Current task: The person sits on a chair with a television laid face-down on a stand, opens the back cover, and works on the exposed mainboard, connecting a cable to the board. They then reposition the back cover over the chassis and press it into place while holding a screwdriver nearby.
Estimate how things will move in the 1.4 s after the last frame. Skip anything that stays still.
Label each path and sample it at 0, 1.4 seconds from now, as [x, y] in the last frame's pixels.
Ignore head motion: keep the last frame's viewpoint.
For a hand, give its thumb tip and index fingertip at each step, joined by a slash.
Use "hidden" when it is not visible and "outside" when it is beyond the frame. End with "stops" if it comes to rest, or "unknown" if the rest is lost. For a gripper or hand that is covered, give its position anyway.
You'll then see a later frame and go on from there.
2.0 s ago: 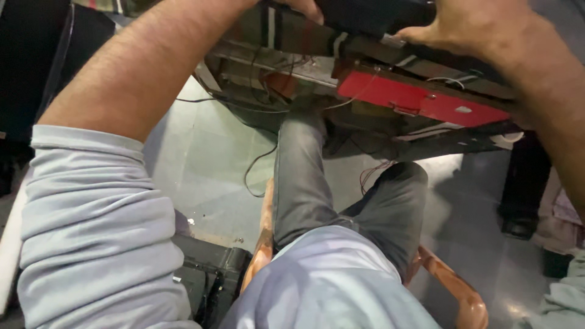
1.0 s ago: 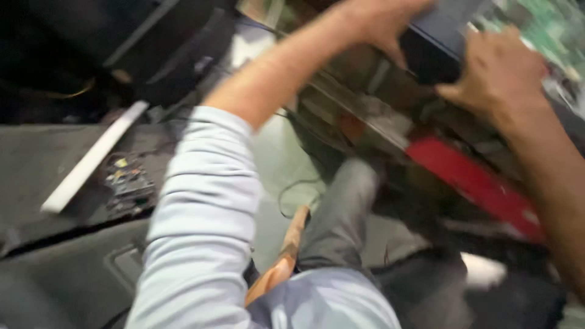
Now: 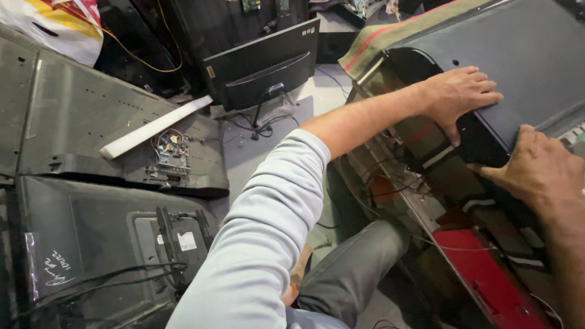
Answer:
black television back cover: [530, 69] [571, 131]
left hand: [455, 148]/[513, 97] [414, 85]/[418, 88]
right hand: [476, 172]/[529, 142] [440, 125]/[488, 89]

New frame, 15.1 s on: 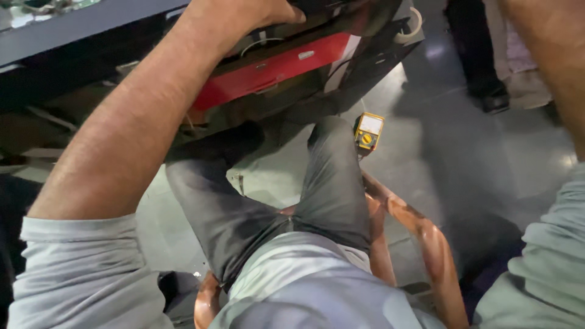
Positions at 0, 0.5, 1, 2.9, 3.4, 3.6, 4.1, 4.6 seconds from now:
black television back cover: hidden hidden [134, 31] outside [68, 11] [79, 8] [70, 13] outside

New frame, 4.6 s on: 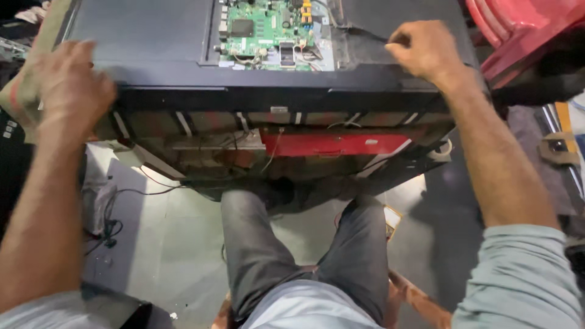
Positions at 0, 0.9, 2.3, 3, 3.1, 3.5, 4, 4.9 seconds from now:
black power cable: [402, 44] [423, 46] hidden [414, 40] [419, 42] [428, 54] [416, 41] [408, 39]
left hand: [106, 78]/[94, 49] [326, 27]/[319, 21] [254, 96]/[251, 98] [337, 5]/outside [333, 3]/outside [323, 1]/outside [328, 4]/outside [329, 6]/outside
right hand: [391, 47]/[395, 41] [340, 30]/[340, 16] unknown

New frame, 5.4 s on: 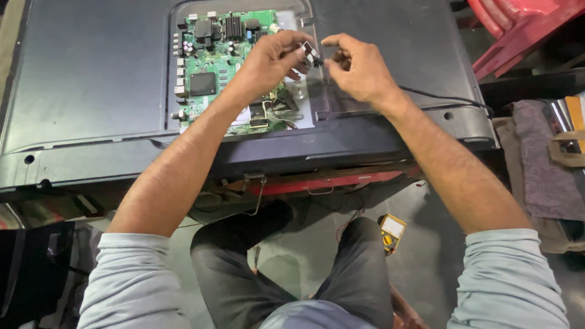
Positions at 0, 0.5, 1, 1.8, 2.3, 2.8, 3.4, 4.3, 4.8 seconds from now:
black power cable: [409, 90] [407, 89] [416, 93] [412, 91] [411, 86] [414, 84] [409, 82] [411, 78] [411, 77]
small black and white cable clip: [309, 50] [314, 46] [317, 50] [321, 58] [320, 57] [326, 56] [322, 53] [318, 52] [315, 55]
left hand: [305, 52]/[314, 42] [309, 50]/[314, 39] [312, 54]/[315, 44] [317, 61]/[320, 50] [321, 62]/[323, 50] [323, 68]/[327, 50] [322, 79]/[319, 47] [320, 73]/[315, 48] [319, 73]/[315, 45]
right hand: [326, 64]/[324, 46] [323, 70]/[318, 40] [334, 75]/[332, 60] [330, 77]/[331, 67] [334, 74]/[338, 68] [336, 69]/[330, 51] [338, 74]/[331, 63] [332, 69]/[329, 57] [333, 72]/[329, 62]

